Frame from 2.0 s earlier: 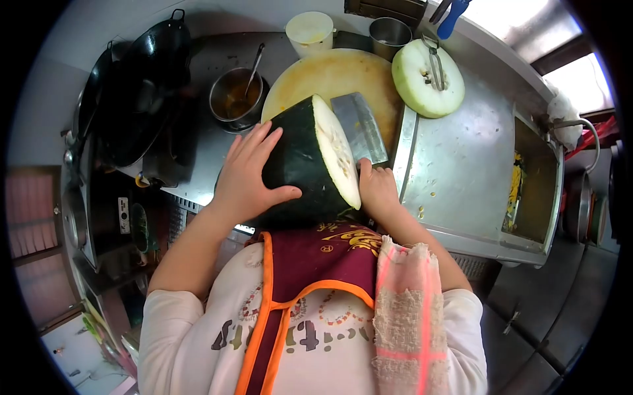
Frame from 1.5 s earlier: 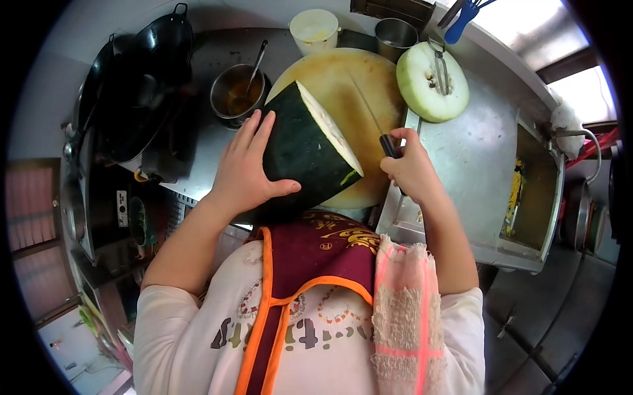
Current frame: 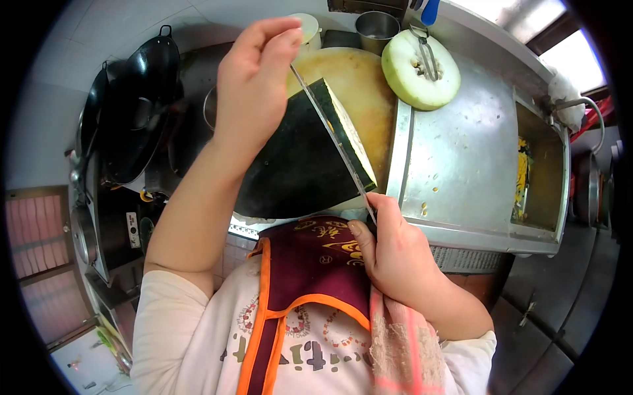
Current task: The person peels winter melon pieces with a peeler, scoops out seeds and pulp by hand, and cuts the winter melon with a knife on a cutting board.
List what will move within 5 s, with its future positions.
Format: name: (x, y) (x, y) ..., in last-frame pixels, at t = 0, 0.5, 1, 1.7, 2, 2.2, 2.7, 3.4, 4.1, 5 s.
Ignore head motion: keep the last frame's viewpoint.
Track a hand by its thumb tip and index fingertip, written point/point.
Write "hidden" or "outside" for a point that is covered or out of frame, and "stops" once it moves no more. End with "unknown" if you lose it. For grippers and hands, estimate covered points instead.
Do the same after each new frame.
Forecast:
steel cleaver with black handle: (338, 143) (356, 147) (355, 152) (354, 150) (346, 146) (355, 162) (344, 138) (347, 175) (333, 147) (336, 163)
large dark green winter melon half: (302, 160) (302, 160) (302, 160) (302, 160) (302, 160) (302, 160) (282, 162) (289, 149) (286, 136) (281, 166)
left hand: (290, 36)/(302, 22) (346, 12)/(353, 20) (336, 17)/(339, 16) (338, 33)/(342, 40) (325, 54)/(323, 59) (326, 73)/(298, 53) (330, 198)/(306, 122) (295, 153)/(290, 82) (298, 109)/(268, 69) (330, 120)/(299, 59)
right hand: (356, 225)/(372, 204) (367, 217)/(379, 199) (368, 220)/(375, 201) (369, 219)/(378, 203) (359, 199)/(372, 194) (362, 199)/(375, 194) (372, 181)/(396, 179) (350, 196)/(367, 197) (345, 183)/(362, 181) (347, 200)/(361, 197)

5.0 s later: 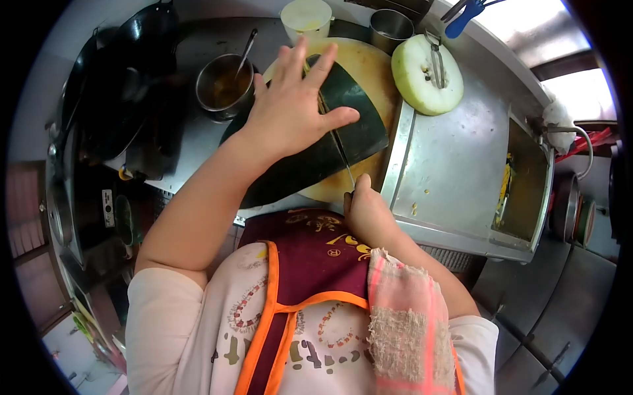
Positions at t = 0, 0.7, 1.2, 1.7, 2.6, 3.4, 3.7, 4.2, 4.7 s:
steel cleaver with black handle: (342, 158) (329, 151) (342, 174) (333, 160) (424, 178) (358, 90) (352, 99) stops
large dark green winter melon half: (295, 158) (271, 144) (281, 159) (273, 147) (278, 167) (281, 171) (289, 172) (284, 165) (273, 169)
thick unpeeled winter melon slice: (356, 117) (342, 109) (342, 118) (338, 101) (330, 131) (344, 177) (344, 170) (368, 170) (376, 187)
left hand: (348, 116)/(326, 48) (318, 72)/(314, 50) (335, 77)/(320, 56) (317, 49)/(316, 55) (326, 94)/(318, 63) (329, 93)/(333, 84) (336, 93)/(334, 84) (305, 66)/(308, 68) (269, 72)/(278, 70)
right hand: (347, 196)/(360, 193) (337, 191)/(348, 188) (355, 197)/(362, 195) (342, 182)/(344, 184) (405, 238)/(404, 238) (368, 125)/(381, 116) (335, 200)/(372, 156) (374, 192)/(407, 157) (443, 175)/(442, 162)

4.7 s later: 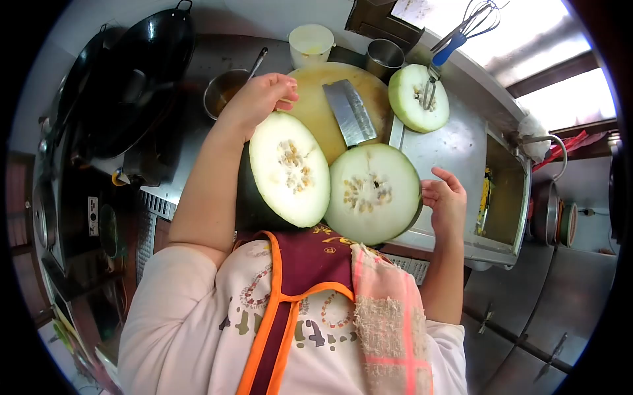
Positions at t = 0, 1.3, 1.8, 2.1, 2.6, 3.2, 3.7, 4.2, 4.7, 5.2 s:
large dark green winter melon half: (281, 176) (291, 177) (276, 173) (266, 182) (256, 192) (249, 189) (242, 186) (245, 191) (334, 280) (397, 357)
thick unpeeled winter melon slice: (373, 194) (416, 197) stops
left hand: (291, 86)/(296, 86) (312, 86)/(316, 91) (271, 78)/(278, 83) (247, 95)/(257, 98) (230, 116)/(239, 116) (220, 169)/(213, 149) (193, 162)/(208, 167) (194, 160)/(210, 170) (302, 243)/(307, 229) (421, 328)/(410, 325)
right hand: (431, 178)/(430, 170) (446, 199)/(454, 192) (322, 187)/(314, 190) (296, 188)/(290, 190) (286, 199)/(293, 190) (282, 200)/(283, 198) (273, 196)/(272, 196) (274, 214)/(275, 193) (352, 307)/(353, 285) (391, 377)/(393, 367)

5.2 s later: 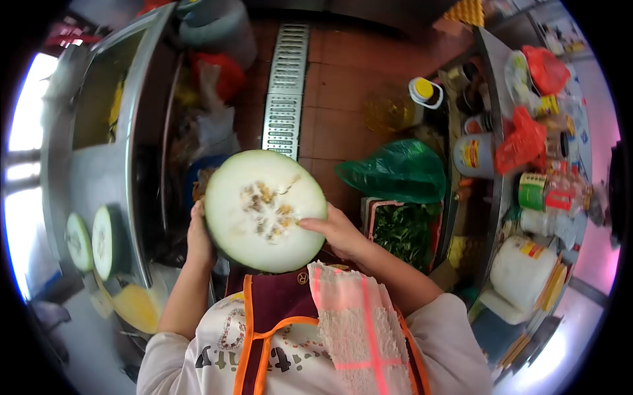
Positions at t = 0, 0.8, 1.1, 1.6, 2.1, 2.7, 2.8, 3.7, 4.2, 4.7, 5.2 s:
large dark green winter melon half: (265, 211) (381, 177) (391, 176) (375, 171) (327, 159) (343, 171) (348, 172) (325, 162) (350, 165) (363, 175) (348, 175)
left hand: (194, 201)/(214, 197) (353, 140)/(366, 148) (375, 158)/(383, 164) (358, 157)/(365, 160) unknown
right hand: (302, 222)/(296, 203) (411, 191)/(423, 189) (418, 183)/(434, 175) (395, 173)/(405, 168) (342, 164)/(347, 156) (356, 178)/(368, 168) (359, 179)/(370, 166) (337, 162)/(343, 158) (369, 161)/(371, 165) (382, 171)/(377, 177) (361, 177)/(356, 179)

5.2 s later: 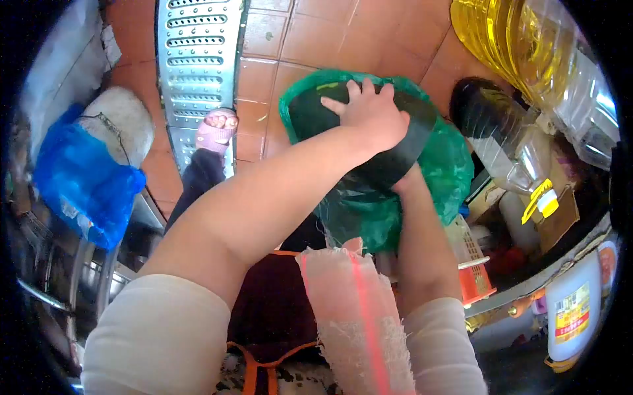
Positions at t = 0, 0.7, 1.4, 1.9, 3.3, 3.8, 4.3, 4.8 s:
large dark green winter melon half: (366, 133) (349, 162) hidden hidden hidden hidden hidden hidden
left hand: (396, 111)/(379, 89) (167, 258)/(162, 232) unknown
right hand: (395, 140)/(382, 135) (421, 250)/(424, 233) unknown

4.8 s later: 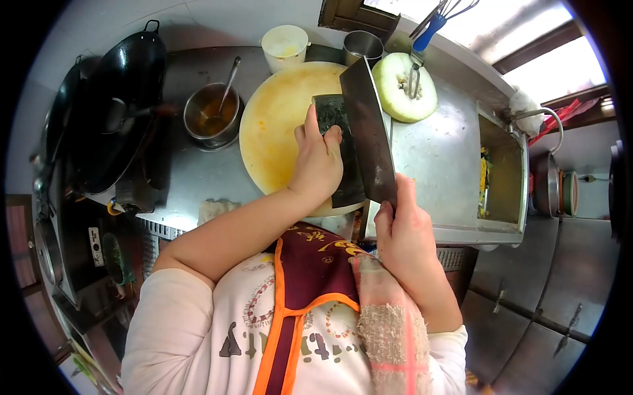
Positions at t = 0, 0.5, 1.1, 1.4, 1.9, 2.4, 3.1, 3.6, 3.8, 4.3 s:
steel cleaver with black handle: (370, 138) (484, 89) (351, 148) (356, 168) (349, 146) (310, 194) (396, 175) (368, 152) (328, 143) (304, 155)
thick unpeeled winter melon slice: (341, 153) (344, 149) (337, 164) (335, 168) (335, 168) (327, 156) (357, 145) (320, 129) (292, 127) (293, 146)
left hand: (335, 129)/(311, 110) (336, 131)/(306, 108) (326, 97)/(301, 74) (375, 65)/(371, 63) (347, 45)/(346, 48) (323, 146)/(292, 126) (371, 124)/(356, 102) (336, 148)/(307, 123) (301, 133)/(280, 126) (266, 127)/(273, 125)
right hand: (387, 208)/(391, 178) (415, 189)/(425, 172) (368, 214)/(375, 195) (361, 220)/(366, 201) (360, 205)/(365, 195) (362, 210)/(372, 200) (401, 222)/(410, 216) (377, 207)/(386, 199) (352, 207)/(362, 199) (341, 230)/(344, 215)

